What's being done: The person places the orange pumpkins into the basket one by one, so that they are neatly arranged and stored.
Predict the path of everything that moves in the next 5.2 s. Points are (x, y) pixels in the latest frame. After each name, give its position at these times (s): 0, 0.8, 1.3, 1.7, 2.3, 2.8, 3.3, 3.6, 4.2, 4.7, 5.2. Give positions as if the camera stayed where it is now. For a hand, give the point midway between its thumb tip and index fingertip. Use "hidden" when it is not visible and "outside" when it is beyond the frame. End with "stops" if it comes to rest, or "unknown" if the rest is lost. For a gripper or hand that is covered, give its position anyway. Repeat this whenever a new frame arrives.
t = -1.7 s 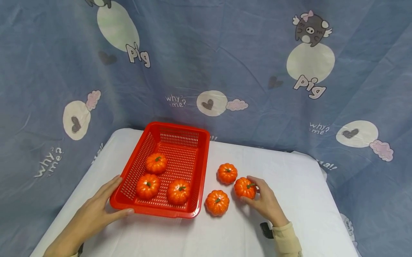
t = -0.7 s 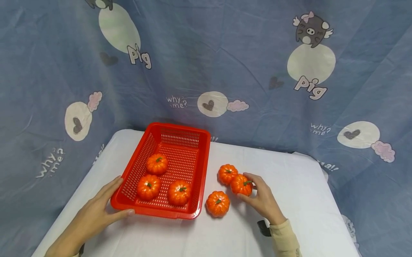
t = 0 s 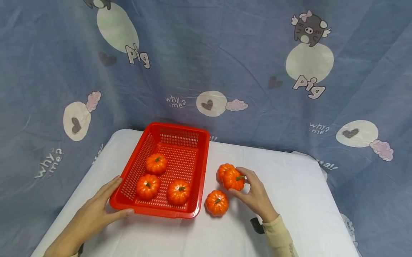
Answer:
small orange pumpkin: (234, 180) (225, 172) (220, 169) (212, 167) (201, 164) (195, 161) (190, 156) (187, 156) (183, 161) (182, 166) (183, 169)
right hand: (227, 179) (218, 172) (214, 168) (205, 166) (194, 164) (187, 160) (181, 155) (178, 155) (175, 160) (175, 166) (176, 168)

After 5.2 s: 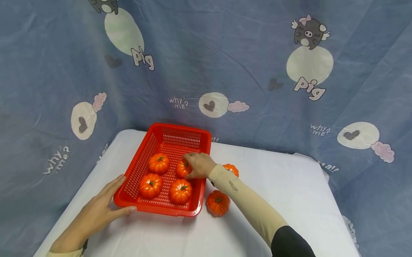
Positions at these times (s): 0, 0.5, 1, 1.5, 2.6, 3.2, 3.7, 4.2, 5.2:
right hand: (178, 167) (179, 167) (178, 167) (176, 164) (204, 160) (218, 167) (221, 171) stops

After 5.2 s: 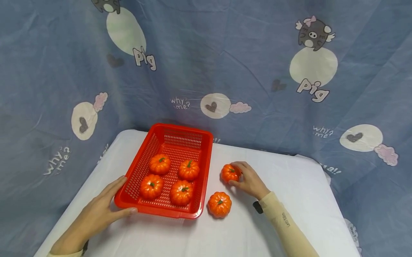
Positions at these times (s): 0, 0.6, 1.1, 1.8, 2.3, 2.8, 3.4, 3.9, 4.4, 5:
small orange pumpkin: (230, 173) (231, 169) (227, 163) (219, 155) (208, 146) (193, 143) (180, 138) (167, 136) (167, 141) (167, 145)
right hand: (224, 172) (224, 169) (221, 162) (213, 154) (201, 147) (186, 143) (173, 138) (161, 134) (160, 139) (161, 144)

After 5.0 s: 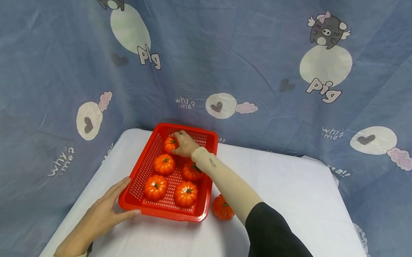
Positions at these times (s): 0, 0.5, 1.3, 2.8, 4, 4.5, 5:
right hand: (165, 144) (165, 147) (165, 146) (180, 152) (216, 174) (221, 193) (219, 203)

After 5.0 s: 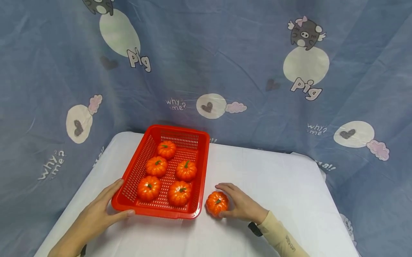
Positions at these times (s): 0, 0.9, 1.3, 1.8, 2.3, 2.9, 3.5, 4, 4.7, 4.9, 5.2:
small orange pumpkin: (217, 203) (219, 198) (220, 188) (222, 175) (217, 159) (205, 147) (193, 139) (189, 139) (186, 146) (186, 149) (187, 151)
right hand: (211, 200) (213, 198) (215, 188) (216, 174) (210, 158) (199, 146) (186, 138) (182, 138) (180, 145) (180, 147) (180, 150)

